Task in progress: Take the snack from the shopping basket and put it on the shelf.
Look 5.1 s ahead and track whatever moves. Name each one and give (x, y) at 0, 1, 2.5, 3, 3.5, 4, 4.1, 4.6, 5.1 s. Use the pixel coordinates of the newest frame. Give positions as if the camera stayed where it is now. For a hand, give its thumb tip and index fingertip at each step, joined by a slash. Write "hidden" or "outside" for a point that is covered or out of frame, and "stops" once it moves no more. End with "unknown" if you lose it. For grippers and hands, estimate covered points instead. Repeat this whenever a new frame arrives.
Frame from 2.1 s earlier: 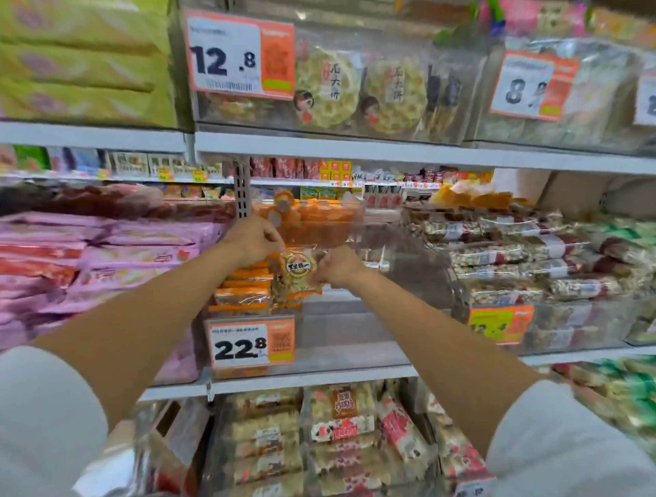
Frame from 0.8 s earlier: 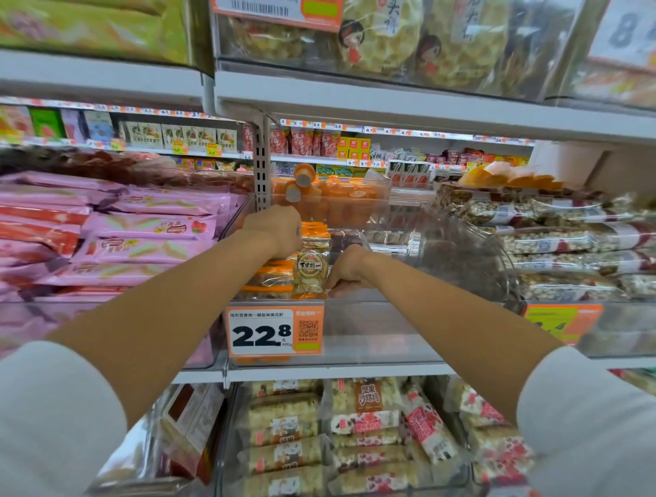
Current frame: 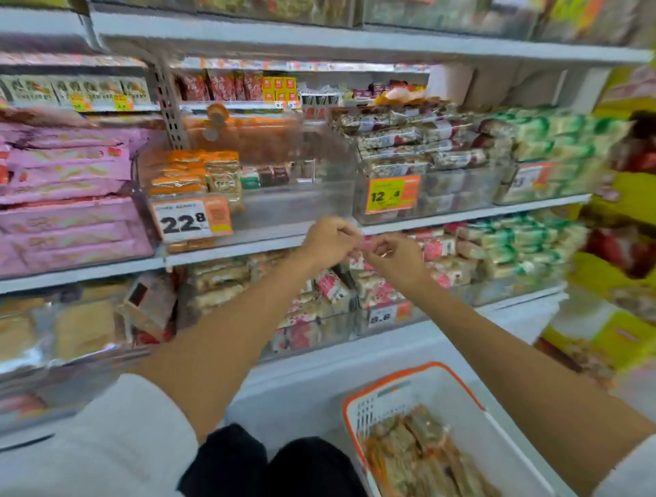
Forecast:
orange-edged snack packet: hidden hidden (371, 323) (312, 221) (244, 145) (228, 191) (225, 191) (225, 192) (226, 187)
left hand: (358, 242)/(360, 247) (371, 427)/(374, 426) (364, 315)/(366, 314) (299, 208)/(292, 199) (230, 128)/(228, 128) (214, 169)/(214, 172) (213, 168)/(214, 170) (209, 167)/(210, 172) (211, 150)/(214, 160)
right hand: (364, 256)/(371, 260) (412, 483)/(414, 479) (370, 310)/(374, 320) (318, 238)/(324, 237) (247, 159)/(260, 164) (233, 203)/(243, 196) (232, 202)/(243, 197) (236, 201)/(241, 199) (255, 175)/(253, 167)

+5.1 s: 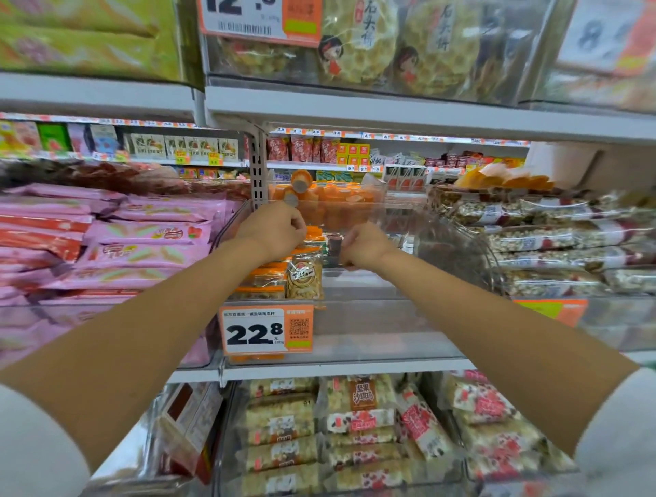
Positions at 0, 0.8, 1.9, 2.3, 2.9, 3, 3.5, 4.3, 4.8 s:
orange-edged snack packet: hidden hidden outside outside outside (504, 490) (450, 333) (324, 264) (309, 277)
left hand: (299, 232)/(299, 242) outside outside outside (471, 491)/(479, 496) (472, 470)/(478, 476) (437, 323)/(435, 326) (319, 244)/(315, 230) (298, 252)/(300, 250)
right hand: (343, 262)/(342, 254) outside outside outside outside outside (494, 317)/(485, 332) (341, 250)/(347, 255) (315, 296)/(335, 303)

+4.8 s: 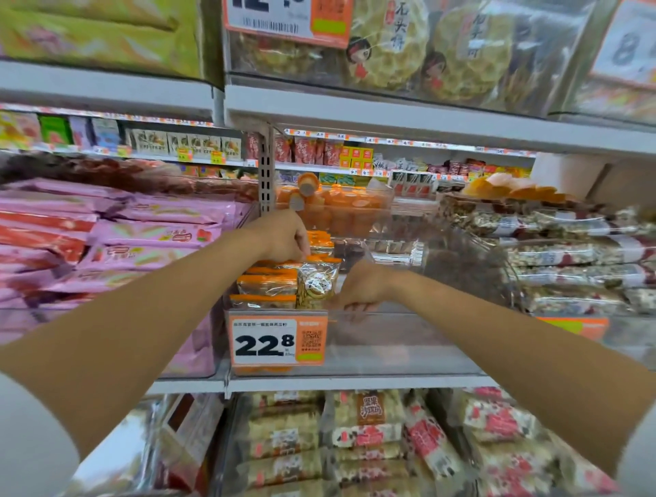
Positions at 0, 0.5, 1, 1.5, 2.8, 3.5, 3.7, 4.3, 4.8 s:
orange-edged snack packet: hidden hidden hidden hidden hidden outside outside (528, 438) (372, 238)
left hand: (308, 258)/(310, 256) (305, 256)/(308, 256) (358, 233)/(362, 237) outside outside outside outside (477, 379)/(480, 375) (343, 212)/(344, 207)
right hand: (324, 305)/(345, 312) (324, 309)/(337, 313) (381, 252)/(388, 250) outside outside outside outside (497, 451)/(489, 431) (369, 257)/(377, 265)

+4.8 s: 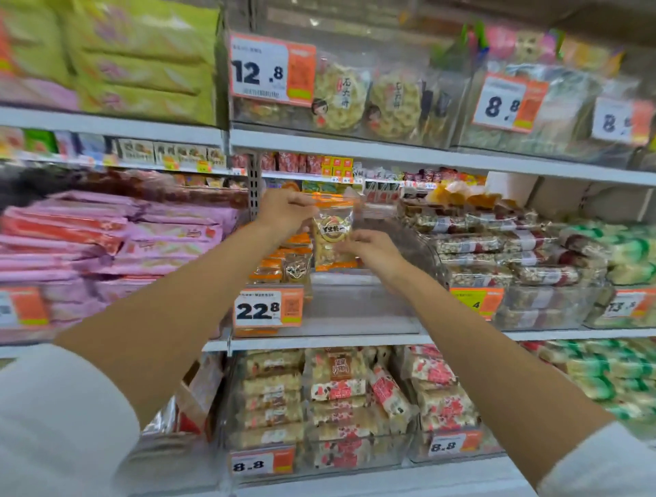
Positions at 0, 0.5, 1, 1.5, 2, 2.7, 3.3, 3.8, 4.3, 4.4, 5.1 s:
orange-edged snack packet: (334, 234) (300, 273) (297, 274) (298, 274) (298, 273) (298, 273) (298, 273) (298, 273) (298, 273) (298, 273) hidden
orange-edged snack packet: hidden hidden hidden hidden hidden hidden outside outside (442, 493) (440, 474) (368, 278)
left hand: (314, 215)/(315, 212) (289, 252)/(288, 251) (279, 255)/(284, 256) (332, 242)/(341, 250) (470, 416)/(482, 421) outside outside outside (424, 470)/(420, 464) (423, 456)/(419, 452) (351, 269)/(349, 282)
right hand: (333, 248)/(341, 254) (311, 275)/(316, 277) (304, 291)/(322, 288) (348, 248)/(344, 248) (473, 418)/(469, 421) outside outside outside (442, 461)/(443, 483) (442, 442)/(440, 462) (378, 263)/(380, 274)

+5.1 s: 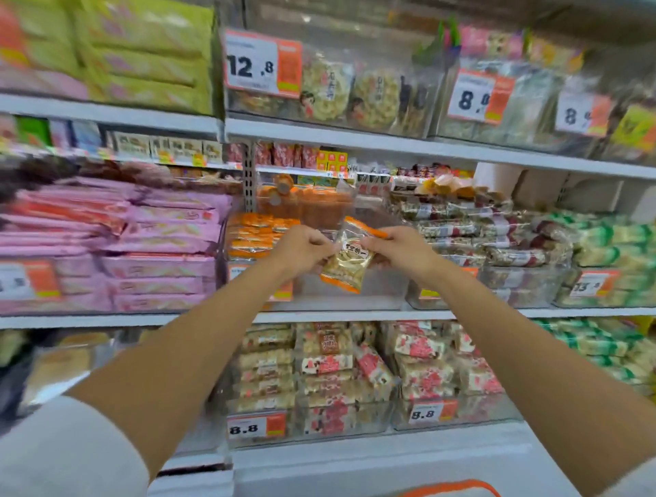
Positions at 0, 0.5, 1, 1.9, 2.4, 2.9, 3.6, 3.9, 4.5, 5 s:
orange-edged snack packet: (352, 255) (297, 252) (291, 256) (292, 264) stops
orange-edged snack packet: hidden hidden hidden hidden hidden hidden outside outside outside (418, 416)
left hand: (336, 248)/(334, 260) (290, 238)/(284, 231) (279, 239)/(278, 244) (297, 216)/(302, 226) (408, 334)/(411, 345) outside outside outside outside (409, 391)/(407, 396)
right hand: (360, 242)/(362, 252) (307, 252)/(315, 251) (299, 265)/(314, 250) (319, 234)/(324, 226) (416, 343)/(422, 339) outside outside outside outside (420, 417)/(424, 415)

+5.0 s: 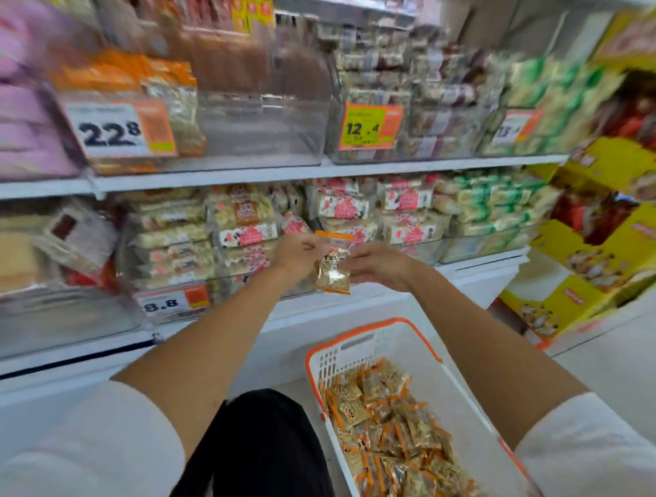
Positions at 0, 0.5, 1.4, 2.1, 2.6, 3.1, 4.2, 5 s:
orange-edged snack packet: (333, 262) (231, 75) (183, 113) stops
orange-edged snack packet: hidden hidden hidden hidden hidden hidden (376, 413) (324, 210)
left hand: (329, 246)/(328, 252) (219, 49)/(214, 54) (148, 86)/(152, 97) (260, 113)/(270, 126) (364, 312)/(363, 320) (344, 384)/(349, 392) (347, 370)/(350, 377) (312, 186)/(308, 192)
right hand: (340, 268)/(344, 265) (241, 86)/(245, 84) (193, 134)/(209, 127) (272, 115)/(276, 118) (383, 320)/(381, 319) (375, 421)/(374, 425) (377, 420)/(381, 418) (331, 204)/(337, 206)

